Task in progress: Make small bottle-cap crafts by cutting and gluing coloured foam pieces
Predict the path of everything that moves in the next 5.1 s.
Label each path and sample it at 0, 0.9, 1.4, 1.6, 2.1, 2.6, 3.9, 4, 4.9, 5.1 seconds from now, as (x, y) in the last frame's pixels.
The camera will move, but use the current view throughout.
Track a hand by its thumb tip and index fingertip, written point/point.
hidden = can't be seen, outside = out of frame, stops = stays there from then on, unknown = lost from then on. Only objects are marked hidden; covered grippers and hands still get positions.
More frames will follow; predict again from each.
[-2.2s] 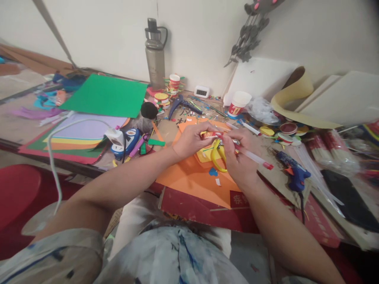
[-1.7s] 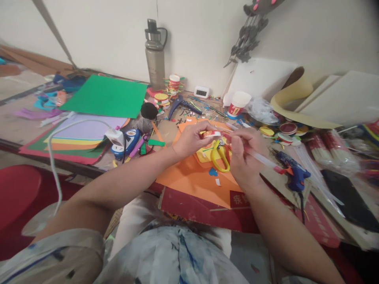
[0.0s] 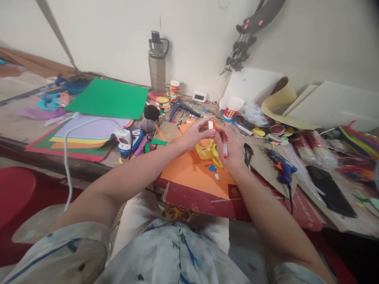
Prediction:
white foam disc: (210, 125) (202, 120) (201, 119) (201, 119) (197, 113) (192, 106) (199, 108) (196, 103) (193, 104) (193, 105)
red cap with yellow foam top: (215, 126) (228, 133) (228, 136) (228, 136) (214, 135) (198, 133) (197, 139) stops
scissors with yellow and red handles: (216, 154) (216, 154) (216, 154) (216, 154) (216, 154) (216, 154) (226, 131) (224, 133) (215, 146) (216, 146)
left hand: (218, 131)/(219, 118) (212, 127)/(205, 118) (209, 124)/(203, 117) (210, 125)/(203, 118) (204, 117)/(198, 113) (197, 108)/(192, 105) (203, 115)/(201, 105) (198, 108)/(198, 104) (193, 108)/(194, 105) (193, 108)/(194, 106)
right hand: (214, 131)/(213, 132) (231, 139)/(230, 133) (234, 144)/(232, 137) (237, 144)/(235, 143) (232, 137)/(230, 139) (205, 132)/(201, 128) (216, 137)/(217, 128) (212, 141)/(214, 129) (205, 147)/(204, 145) (205, 148)/(206, 145)

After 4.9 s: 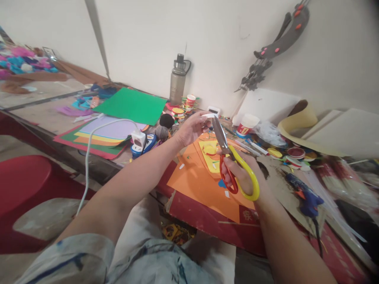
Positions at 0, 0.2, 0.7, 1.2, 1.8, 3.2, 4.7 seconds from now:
white foam disc: (209, 115) (209, 116) (209, 116) (209, 116) (210, 115) (209, 118) (206, 123)
left hand: (209, 118)/(210, 116) (209, 119)/(210, 117) (210, 119)/(211, 118) (210, 119)/(211, 119) (212, 118)/(215, 115) (215, 118)/(217, 118) (216, 124)/(211, 124)
right hand: (219, 158)/(217, 156) (219, 158)/(218, 156) (220, 159)/(217, 157) (221, 160)/(217, 156) (217, 158)/(217, 154) (217, 157)/(217, 156) (231, 156)/(226, 148)

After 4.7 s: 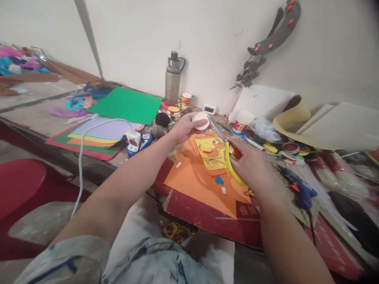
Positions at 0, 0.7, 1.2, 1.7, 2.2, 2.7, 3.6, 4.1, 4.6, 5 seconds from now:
white foam disc: (201, 121) (202, 120) (202, 120) (201, 120) (201, 120) (199, 118) (215, 135) (221, 141) (237, 138) (225, 140)
red cap with yellow foam top: (207, 147) (207, 147) (207, 147) (207, 147) (207, 147) (207, 147) (207, 147) (208, 147) (208, 146) (212, 137)
scissors with yellow and red handles: (227, 148) (226, 148) (225, 150) (224, 148) (224, 149) (226, 149) (229, 164) stops
left hand: (211, 121)/(206, 121) (213, 121)/(208, 121) (211, 122)/(208, 121) (211, 120)/(207, 119) (213, 120)/(208, 121) (206, 115)/(203, 117) (220, 143)/(213, 137) (222, 152)/(223, 139) (209, 155)/(205, 148) (211, 145)/(214, 130)
right hand: (227, 153)/(222, 145) (230, 152)/(222, 144) (228, 152)/(221, 149) (227, 153)/(221, 146) (228, 153)/(221, 149) (229, 153)/(222, 146) (225, 141)/(219, 136) (214, 151)/(219, 131) (224, 145)/(237, 132) (217, 146)/(225, 136)

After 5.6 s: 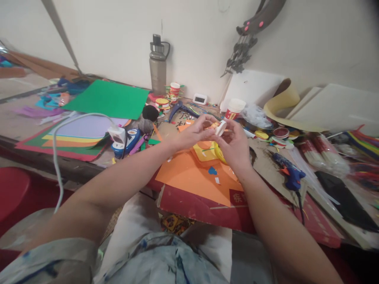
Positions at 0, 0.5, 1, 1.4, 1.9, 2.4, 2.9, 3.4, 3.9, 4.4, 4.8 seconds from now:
white foam disc: (221, 129) (222, 126) (217, 129) (217, 130) (217, 131) (212, 124) (213, 127) (213, 125) (212, 129) stops
red cap with yellow foam top: (213, 128) (214, 127) (213, 128) (212, 129) (214, 130) (215, 130) (216, 132) (214, 132) (211, 136) stops
left hand: (216, 132)/(217, 124) (217, 139)/(223, 121) (216, 146)/(224, 120) (216, 146)/(222, 124) (219, 151)/(230, 121) (212, 128)/(220, 120) (211, 129)/(218, 121) (215, 129)/(218, 123) (215, 128)/(217, 127) (211, 130)/(218, 121) (210, 132)/(217, 120)
right hand: (210, 134)/(221, 121) (213, 132)/(222, 119) (210, 134)/(219, 122) (208, 136)/(220, 124) (210, 135)/(225, 127) (208, 136)/(223, 122) (210, 135)/(219, 121) (212, 132)/(218, 120) (215, 134)/(217, 128) (211, 134)/(216, 129) (222, 127)/(217, 127)

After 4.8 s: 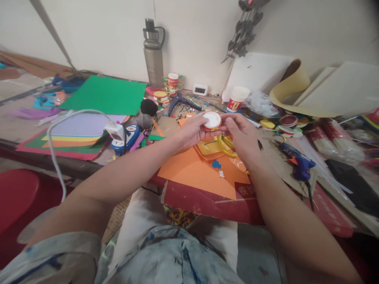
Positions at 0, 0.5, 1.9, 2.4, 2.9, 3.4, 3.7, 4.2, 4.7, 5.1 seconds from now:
white foam disc: (211, 120) (219, 122) (221, 118) (212, 116) (211, 115) (221, 115) (220, 117) (218, 118) (219, 122) (219, 122)
red cap with yellow foam top: (212, 126) (215, 124) (217, 118) (213, 118) (216, 117) (217, 113) (214, 116) (215, 119) (219, 117) (220, 117)
left hand: (211, 124)/(219, 111) (223, 124)/(223, 113) (221, 136)/(220, 107) (217, 114)/(216, 107) (217, 112)/(211, 107) (224, 128)/(222, 104) (223, 133)/(222, 105) (223, 123)/(219, 108) (223, 120)/(213, 119) (223, 122)/(216, 117)
right hand: (224, 117)/(219, 118) (223, 124)/(227, 121) (219, 131)/(228, 98) (215, 127)/(222, 102) (210, 127)/(220, 110) (222, 124)/(229, 115) (219, 126)/(222, 121) (220, 126)/(225, 123) (225, 126)/(226, 123) (226, 126)/(226, 121)

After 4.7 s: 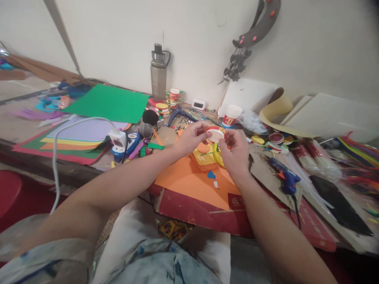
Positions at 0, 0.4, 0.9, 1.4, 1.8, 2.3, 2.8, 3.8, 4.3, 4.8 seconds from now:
white foam disc: (215, 136) (215, 136) (215, 138) (216, 136) (216, 137) (216, 137) (204, 127) (199, 128) (207, 134) (211, 136)
red cap with yellow foam top: (216, 131) (216, 131) (215, 133) (215, 132) (215, 133) (215, 133) (204, 129) (198, 130) (206, 137) (207, 138)
left hand: (219, 135)/(210, 133) (219, 137)/(212, 131) (219, 142)/(212, 134) (212, 141)/(217, 135) (220, 140)/(217, 135) (218, 141)/(216, 133) (206, 131)/(204, 127) (198, 131)/(198, 128) (206, 136)/(205, 133) (214, 124)/(210, 134)
right hand: (221, 139)/(222, 137) (221, 139)/(222, 136) (223, 140)/(221, 135) (223, 137)/(224, 133) (222, 136)/(223, 133) (218, 137)/(220, 134) (222, 133)/(224, 130) (200, 152)/(205, 144) (213, 134)/(214, 130) (207, 141)/(210, 133)

